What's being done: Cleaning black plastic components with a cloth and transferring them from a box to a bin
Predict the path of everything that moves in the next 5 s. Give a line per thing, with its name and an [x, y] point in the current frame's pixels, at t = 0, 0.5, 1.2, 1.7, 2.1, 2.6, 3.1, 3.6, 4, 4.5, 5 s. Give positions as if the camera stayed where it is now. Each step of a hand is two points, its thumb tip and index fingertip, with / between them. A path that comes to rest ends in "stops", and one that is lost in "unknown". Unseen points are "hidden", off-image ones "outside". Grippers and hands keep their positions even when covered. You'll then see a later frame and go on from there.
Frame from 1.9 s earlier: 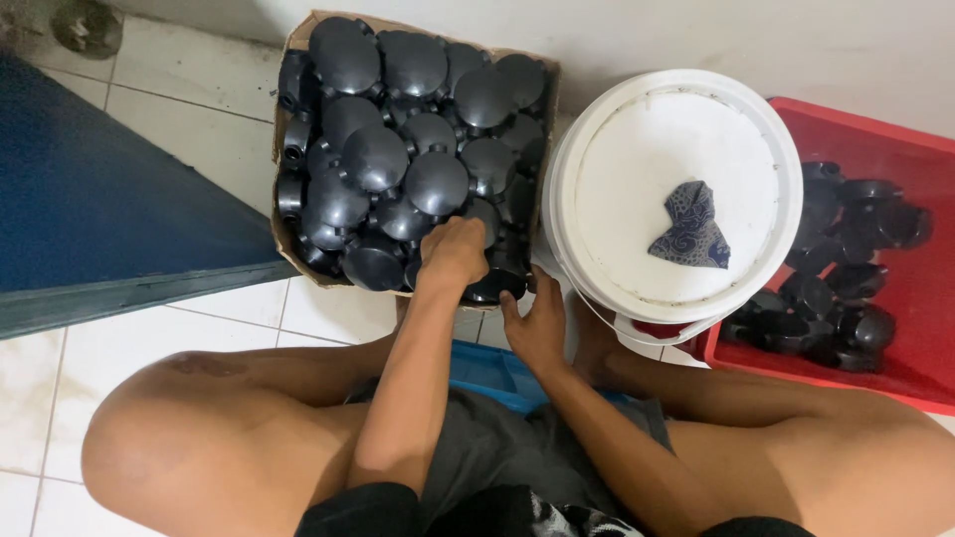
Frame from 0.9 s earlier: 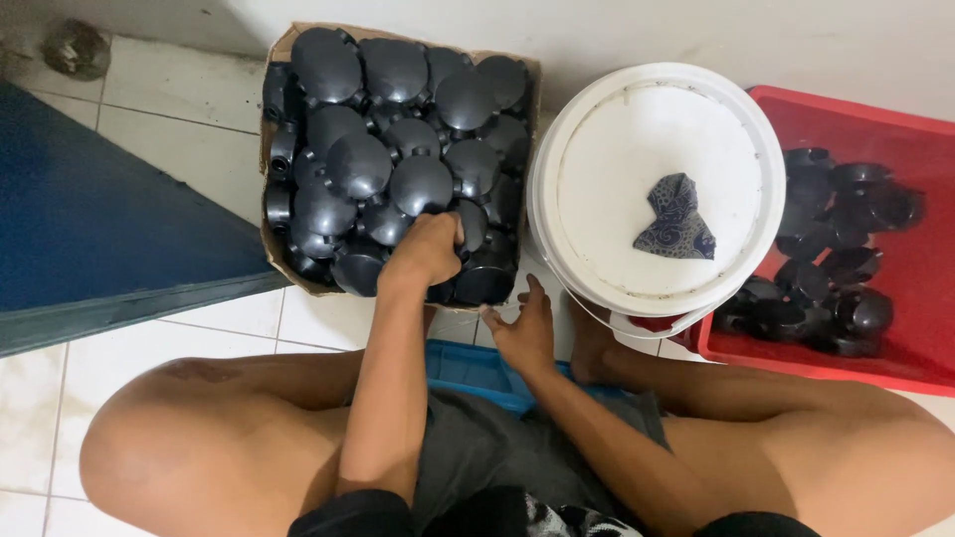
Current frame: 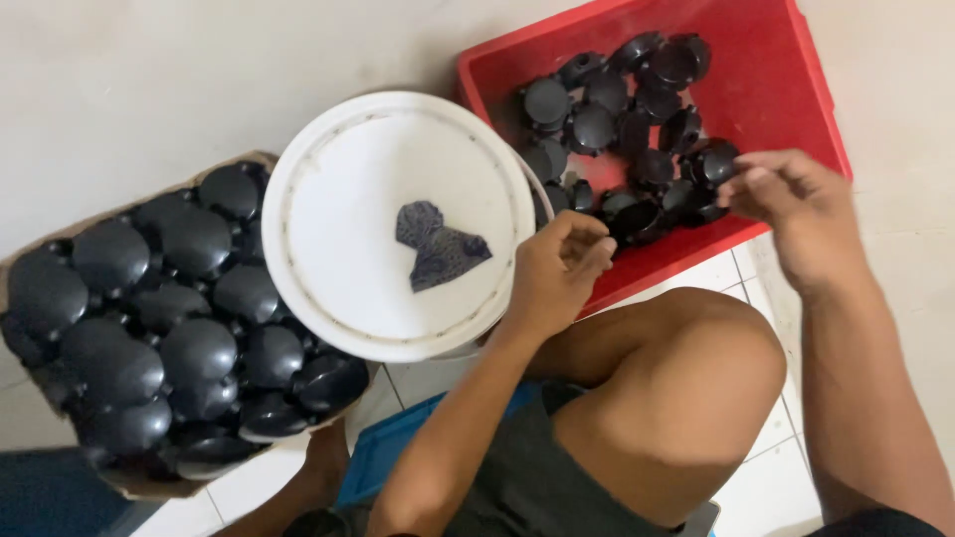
dark blue patterned cloth: [437, 248] [437, 248] [437, 248] [437, 248] [437, 248] [437, 248] [437, 258] [474, 210] [438, 211] [362, 230] [363, 214]
round black plastic component: hidden [609, 225] [611, 225] [623, 218] [642, 167] [570, 141] [358, 242] [365, 252] [369, 252] [344, 257] [351, 256]
left hand: [613, 242]/[607, 239] [583, 233]/[561, 237] [595, 226]/[579, 204] [620, 240]/[606, 222] [634, 189]/[617, 150] [591, 198]/[523, 104] [391, 287]/[322, 212] [392, 300]/[321, 225] [395, 289]/[309, 215] [375, 283]/[283, 215] [380, 289]/[294, 214]
right hand: [751, 170]/[740, 166] [599, 245]/[590, 244] [651, 203]/[654, 201] [646, 205]/[638, 190] [664, 177]/[670, 154] [637, 156]/[611, 120] [456, 271]/[430, 241] [499, 190]/[483, 188] [458, 233]/[449, 224] [368, 254]/[358, 197] [370, 238]/[365, 194]

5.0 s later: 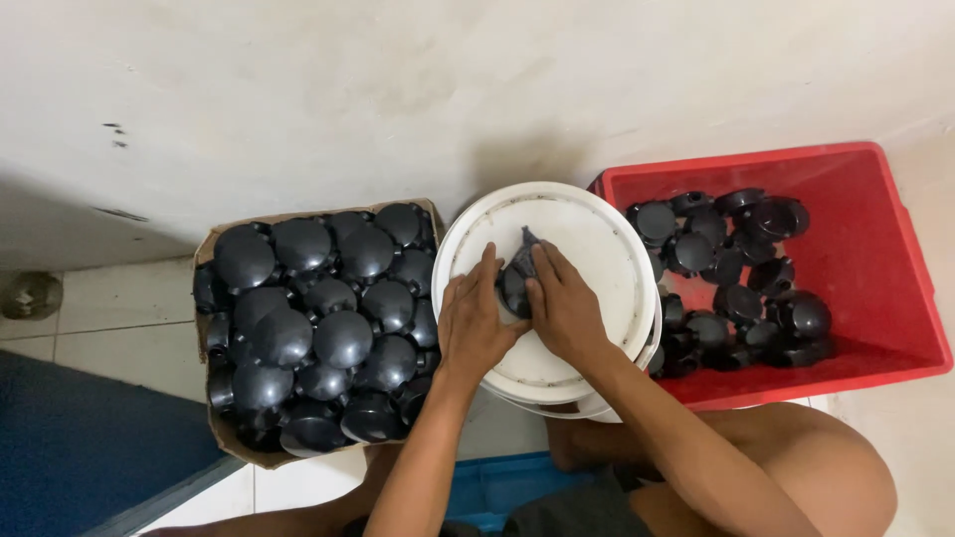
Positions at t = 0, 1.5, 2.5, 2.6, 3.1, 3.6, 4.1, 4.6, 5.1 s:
dark blue patterned cloth: [525, 261] [556, 264] [519, 276] [527, 274] [565, 266] [507, 286] [576, 256] [563, 306] [549, 321]
round black plastic component: [516, 288] [517, 283] [507, 301] [508, 299] [525, 295] [494, 301] [514, 291] [515, 306] [529, 303]
left hand: [527, 321]/[490, 245] [520, 317]/[486, 255] [518, 313]/[508, 284] [518, 311]/[509, 283] [526, 317]/[508, 267] [507, 315]/[474, 269] [521, 313]/[476, 266] [527, 320]/[512, 287] [525, 321]/[531, 295]
right hand: [531, 279]/[534, 246] [567, 276]/[536, 279] [520, 318]/[519, 276] [511, 317]/[516, 275] [567, 273]/[571, 307] [499, 329]/[487, 287] [597, 262]/[590, 262] [551, 304]/[537, 303] [569, 344]/[554, 346]

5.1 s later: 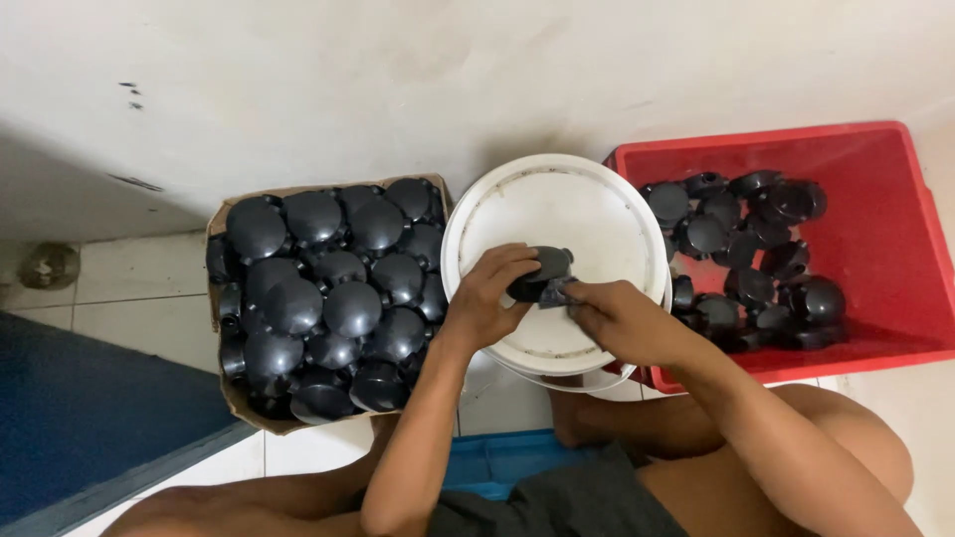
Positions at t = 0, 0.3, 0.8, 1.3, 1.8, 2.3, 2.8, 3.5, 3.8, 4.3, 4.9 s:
dark blue patterned cloth: [558, 292] [555, 304] [587, 266] [556, 316] [554, 284] [594, 263] [578, 288] [571, 264] [599, 243] [558, 268] [584, 249]
left hand: [534, 291]/[540, 264] [531, 279]/[531, 260] [527, 297]/[515, 258] [527, 283]/[531, 264] [536, 292]/[539, 267] [533, 288]/[511, 259] [536, 300]/[529, 264] [551, 303]/[493, 220] [545, 302]/[497, 228] stops
right hand: [578, 314]/[563, 317] [580, 319]/[554, 313] [606, 280]/[575, 249] [575, 324]/[560, 333] [559, 298]/[555, 302] [582, 271]/[588, 284] [567, 301]/[564, 308] [573, 290]/[563, 291] [599, 267]/[598, 228] [543, 316]/[551, 265] [575, 282]/[582, 244]

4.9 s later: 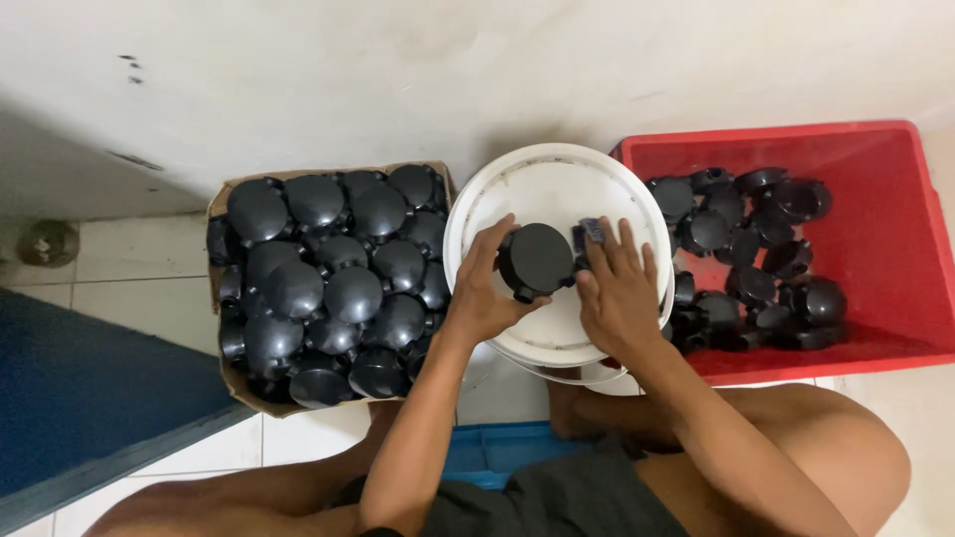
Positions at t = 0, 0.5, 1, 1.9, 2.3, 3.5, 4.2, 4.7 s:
dark blue patterned cloth: [588, 240] [610, 253] stops
round black plastic component: [537, 258] [517, 248] [402, 278] [401, 318] [394, 323] [384, 324] [371, 322] [374, 320]
round black plastic component: [352, 294] [352, 294] [352, 294] [352, 294] [352, 294] [348, 269] stops
left hand: [548, 295]/[508, 215] [518, 275]/[495, 227] [365, 270]/[371, 281] [365, 337]/[364, 322] [332, 340]/[324, 317] [346, 297]/[320, 268] [317, 288]/[314, 269] [317, 285]/[314, 269]
right hand: [579, 272]/[586, 235] [544, 278]/[557, 232] [417, 288]/[427, 259] [411, 340]/[425, 310] [399, 335]/[414, 302] [392, 334]/[408, 306] [369, 351]/[363, 312] [373, 345]/[370, 318]

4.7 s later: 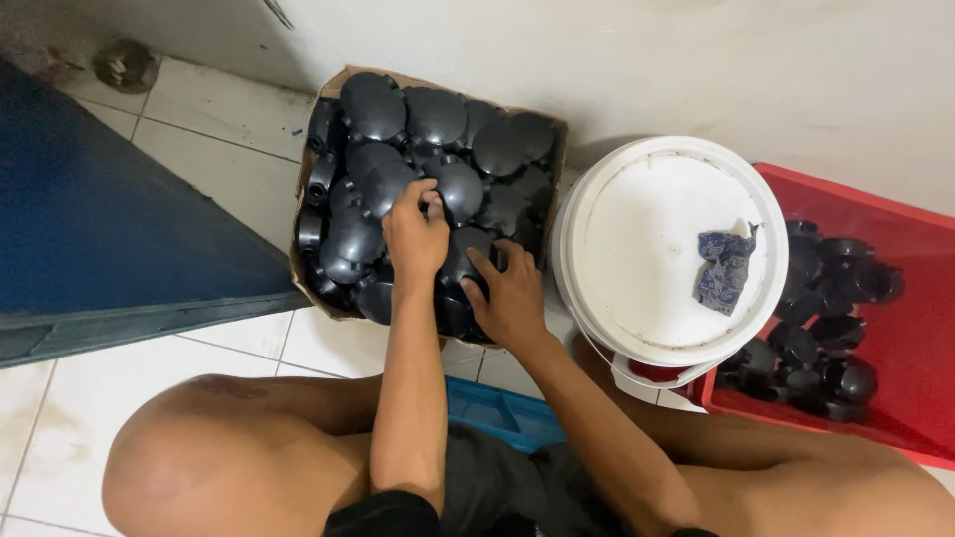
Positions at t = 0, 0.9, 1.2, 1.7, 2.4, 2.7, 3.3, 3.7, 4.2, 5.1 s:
dark blue patterned cloth: [724, 267] [724, 267] [724, 267] [724, 267] [724, 267] [724, 267] [724, 267] [724, 267] [755, 244] [690, 278]
round black plastic component: hidden hidden hidden [712, 344] [786, 347] [872, 355] [827, 242] [703, 238] [691, 255] [667, 255]
left hand: [433, 201]/[434, 183] [825, 312]/[819, 308] [872, 353]/[858, 366] [721, 339]/[694, 332] [775, 344]/[759, 327] [852, 346]/[848, 325] [814, 281]/[809, 204] [688, 287]/[699, 195] [666, 265]/[715, 261] [657, 287]/[680, 222]
right hand: [466, 279]/[471, 251] [929, 340]/[928, 330] [890, 375]/[891, 372] [734, 353]/[724, 346] [812, 350]/[806, 346] [894, 365]/[894, 354] [864, 270]/[856, 247] [757, 268]/[762, 226] [755, 268]/[775, 250] [711, 310]/[688, 263]

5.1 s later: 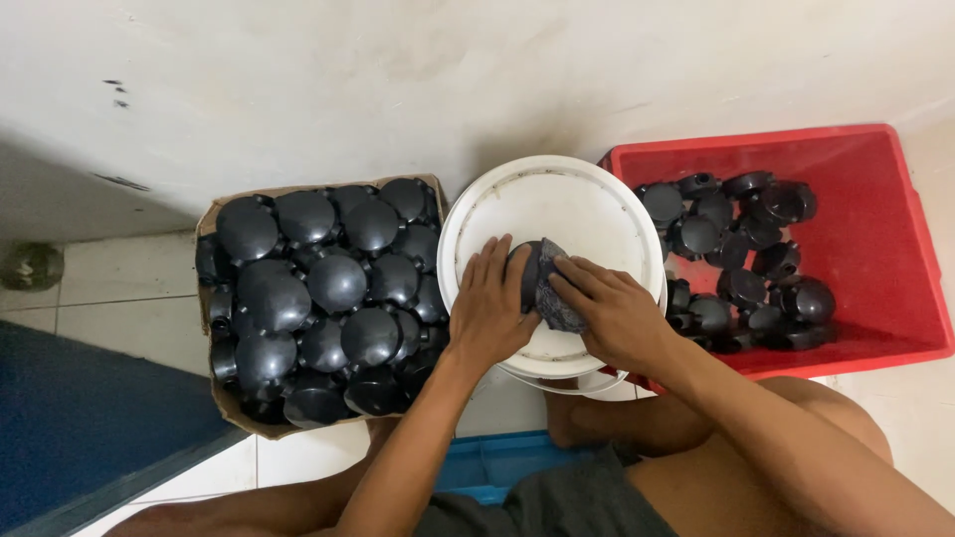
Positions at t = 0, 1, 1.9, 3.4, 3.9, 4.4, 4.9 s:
dark blue patterned cloth: [557, 291] [527, 274] [547, 272] [565, 246] [571, 257] [582, 267] [586, 274]
left hand: [535, 307]/[527, 243] [523, 305]/[500, 233] [531, 299]/[496, 230] [543, 301]/[512, 241] [524, 279]/[477, 218] [524, 293]/[513, 246] [547, 294]/[534, 254]
right hand: [587, 313]/[548, 278] [523, 313]/[511, 269] [539, 320]/[549, 267] [566, 249]/[577, 270] [562, 268]/[563, 244] [571, 274]/[567, 271] [575, 283]/[584, 284]

